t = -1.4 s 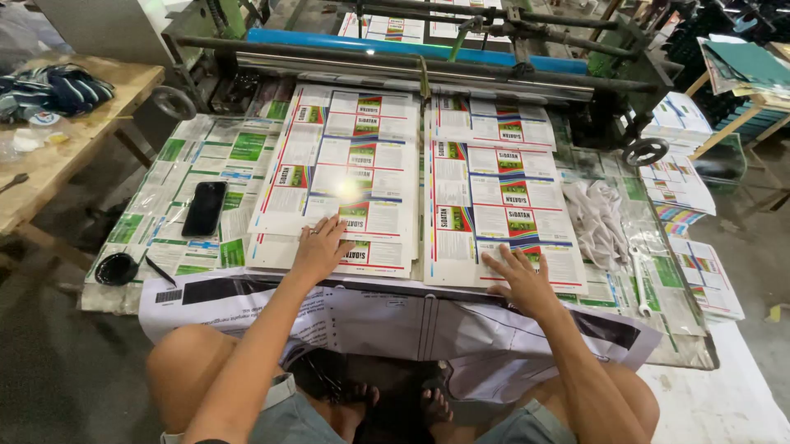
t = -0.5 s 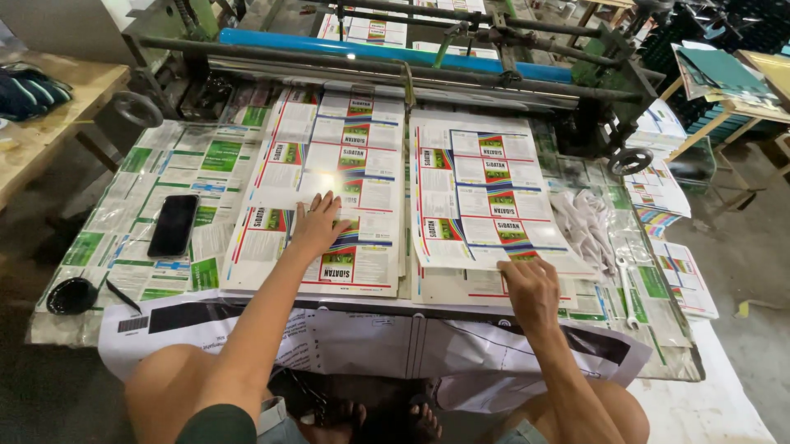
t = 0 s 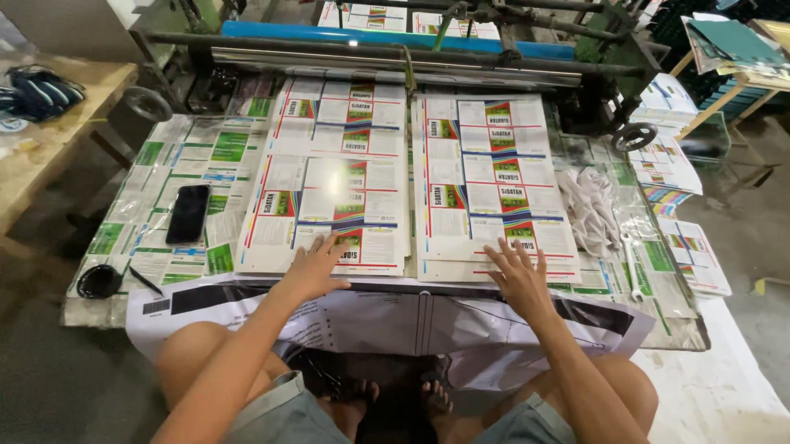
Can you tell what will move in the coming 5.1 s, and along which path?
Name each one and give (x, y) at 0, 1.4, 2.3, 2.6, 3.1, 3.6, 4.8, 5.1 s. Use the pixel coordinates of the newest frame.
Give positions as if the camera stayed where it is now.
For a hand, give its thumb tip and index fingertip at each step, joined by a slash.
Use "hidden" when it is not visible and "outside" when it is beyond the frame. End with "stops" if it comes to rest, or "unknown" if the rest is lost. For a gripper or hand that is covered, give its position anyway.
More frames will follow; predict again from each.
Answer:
printed label sheet: (331, 203) (321, 189) (325, 176) (339, 165) (338, 138) (342, 124) (350, 82) (350, 82)
printed label sheet: hidden hidden hidden hidden (344, 183) (344, 183) (344, 183) (337, 153)
printed label sheet: (491, 179) (478, 147) (479, 99) (479, 99) hidden hidden hidden hidden
printed label sheet: hidden (496, 237) (488, 195) (492, 175) (491, 177) (488, 165) (488, 161) (485, 142)
left hand: (347, 283)/(345, 241) (334, 259)/(327, 257) (331, 257)/(330, 247) (342, 243)/(341, 240) (347, 210)/(348, 204) (340, 195)/(345, 180) (334, 272)/(338, 250) (333, 265)/(337, 248)
right hand: (490, 273)/(486, 247) (476, 243)/(484, 210) (483, 278)/(474, 257) (497, 254)/(499, 254) (502, 272)/(491, 244) (506, 249)/(498, 231) (476, 255)/(486, 222) (474, 235)/(484, 204)

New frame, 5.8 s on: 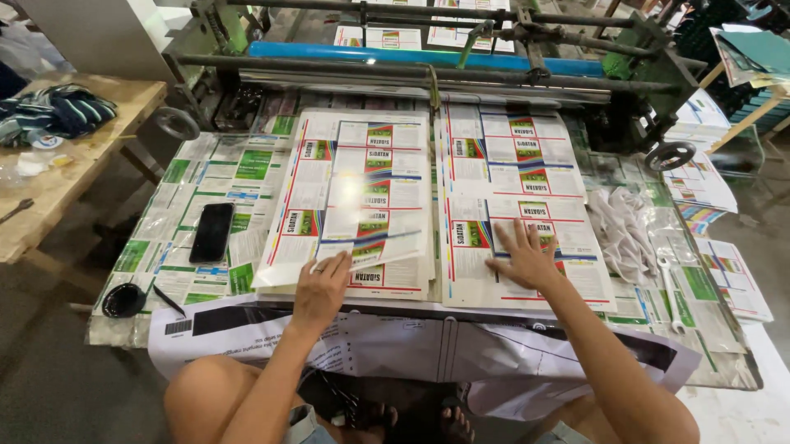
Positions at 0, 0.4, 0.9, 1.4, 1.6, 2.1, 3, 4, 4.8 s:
printed label sheet: (352, 191) (338, 232) (347, 218) (361, 169) (362, 156) (359, 142) (204, 136) stops
printed label sheet: hidden hidden (348, 267) (348, 267) (348, 267) (348, 267) (348, 267) (337, 211) (353, 215)
printed label sheet: (521, 247) (521, 247) (524, 237) (522, 203) (520, 194) (515, 202) (494, 183) (505, 166) (510, 132)
printed label sheet: hidden hidden hidden hidden hidden hidden (504, 286) (504, 286) (536, 257)
left hand: (347, 276)/(347, 254) (346, 284)/(353, 262) (349, 263)/(356, 243) (356, 238)/(357, 217) (361, 226)/(361, 205) (362, 245)/(356, 212) (346, 301)/(351, 271) (341, 290)/(344, 276) (356, 288)/(358, 269)
right hand: (488, 261)/(499, 224) (510, 310)/(503, 275) (525, 296)/(518, 292) (529, 279)/(529, 271) (533, 278)/(525, 260) (523, 286)/(518, 260) (497, 270)/(504, 236) (493, 286)/(501, 246) (512, 317)/(501, 283)

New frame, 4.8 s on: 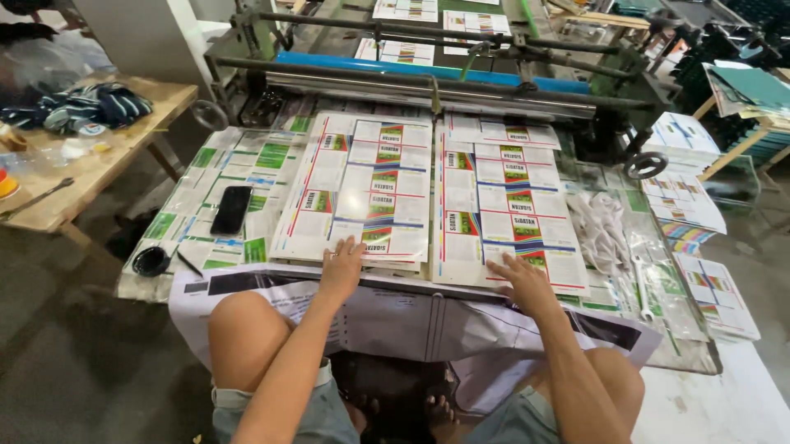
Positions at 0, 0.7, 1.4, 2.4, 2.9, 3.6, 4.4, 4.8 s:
printed label sheet: (363, 185) (368, 144) (376, 106) (376, 106) (376, 106) (376, 106) hidden hidden
printed label sheet: hidden (352, 187) (352, 187) (359, 158) (362, 162) (366, 153) (364, 137) (360, 118)
printed label sheet: (506, 212) (490, 159) (492, 180) (497, 151) (497, 117) (497, 117) hidden hidden
printed label sheet: hidden hidden hidden (500, 213) (500, 213) (502, 187) (491, 182) (478, 185)
left hand: (361, 261)/(363, 245) (373, 215)/(371, 201) (371, 280)/(376, 246) (359, 257)/(363, 254) (363, 246)/(361, 236) (370, 229)/(370, 215) (375, 216)/(377, 198) (353, 252)/(348, 230)
right hand: (497, 293)/(489, 262) (516, 251)/(517, 241) (481, 289)/(490, 256) (485, 234)/(499, 209) (480, 290)/(490, 248) (493, 275)/(494, 254) (504, 284)/(496, 259) (504, 273)/(499, 264)

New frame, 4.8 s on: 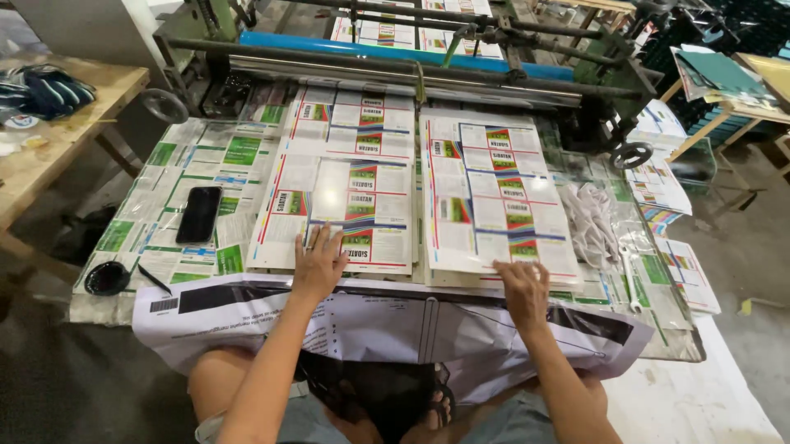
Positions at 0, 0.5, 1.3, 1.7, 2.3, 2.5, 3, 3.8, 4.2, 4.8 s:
printed label sheet: (336, 207) (336, 207) (336, 207) (336, 207) (336, 207) (336, 207) (357, 168) (358, 174) (360, 159) (368, 138)
printed label sheet: (494, 191) (491, 190) (513, 200) (500, 187) (494, 159) (491, 150) (497, 124) (497, 124) hidden hidden
printed label sheet: hidden hidden hidden hidden (496, 225) (496, 225) (496, 225) (516, 192) (524, 180) (525, 170)
left hand: (346, 256)/(339, 232) (349, 252)/(343, 228) (349, 251)/(343, 226) (349, 251)/(343, 227) (356, 253)/(346, 226) (366, 269)/(355, 238) (361, 267)/(357, 240) (346, 258)/(342, 260) (352, 245)/(359, 234) (361, 215)/(365, 204)
right hand: (507, 274)/(502, 264) (501, 275)/(504, 273) (519, 252)/(517, 246) (488, 293)/(492, 264) (486, 246)/(489, 218) (483, 233)/(487, 204) (486, 280)/(494, 238) (516, 282)/(507, 265) (516, 277)/(514, 258) (516, 273)/(513, 253)

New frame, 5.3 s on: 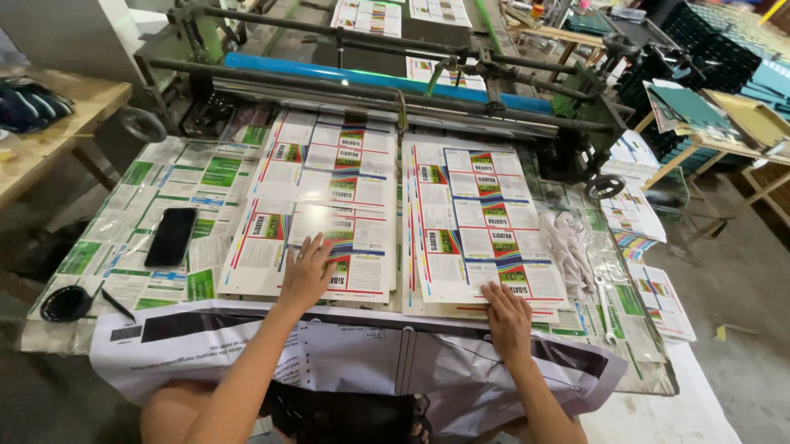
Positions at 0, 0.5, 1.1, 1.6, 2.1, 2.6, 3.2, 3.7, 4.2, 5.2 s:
printed label sheet: (327, 163) (329, 129) (329, 129) (329, 129) (329, 129) hidden hidden hidden hidden hidden
printed label sheet: (315, 250) (315, 250) (316, 200) (324, 192) (322, 199) (316, 195) (335, 205) (339, 176) (337, 159) (337, 127)
printed label sheet: (481, 222) (467, 228) (470, 198) (471, 180) (465, 178) (475, 151) (475, 151) hidden hidden hidden
printed label sheet: hidden hidden hidden (476, 259) (476, 259) (476, 259) (505, 233) (506, 214) (485, 202) (469, 220)
left hand: (333, 269)/(329, 245) (333, 300)/(324, 264) (324, 288)/(325, 268) (314, 285)/(324, 270) (323, 289)/(325, 270) (314, 271)/(319, 251) (325, 285)/(329, 265) (334, 251)/(334, 232) (340, 229)/(340, 207) (337, 296)/(326, 261)
right hand: (490, 305)/(486, 286) (462, 325)/(470, 294) (458, 292)/(470, 259) (458, 270)/(469, 239) (454, 262)/(469, 231) (468, 307)/(464, 278) (479, 310)/(477, 289) (479, 307)/(480, 285) (478, 304)/(479, 283) (452, 322)/(463, 289)

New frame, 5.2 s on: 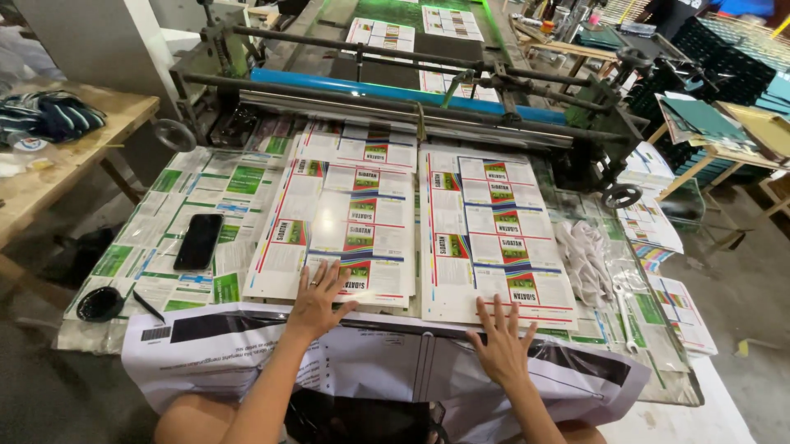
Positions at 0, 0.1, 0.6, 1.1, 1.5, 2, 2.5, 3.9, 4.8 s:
printed label sheet: (338, 224) (338, 224) (342, 212) (344, 213) (341, 215) (349, 202) (353, 184) (359, 148) hidden
printed label sheet: (492, 228) (492, 228) (490, 202) (495, 192) (498, 176) (498, 176) hidden hidden hidden
printed label sheet: hidden hidden (506, 279) (506, 279) (506, 279) (508, 239) (507, 221) (494, 222) (487, 193)
left hand: (356, 304)/(346, 269) (356, 302)/(347, 269) (344, 297)/(345, 290) (343, 298)/(346, 281) (339, 284)/(344, 265) (346, 282)/(349, 265) (351, 258)/(353, 241) (348, 303)/(338, 275) (345, 301)/(340, 282)
right hand: (469, 332)/(480, 300) (468, 328)/(481, 295) (465, 293)/(478, 262) (463, 269)/(476, 239) (470, 322)/(480, 278) (494, 315)/(493, 294) (501, 315)/(495, 292) (469, 318)/(481, 284) (464, 279)/(475, 248)

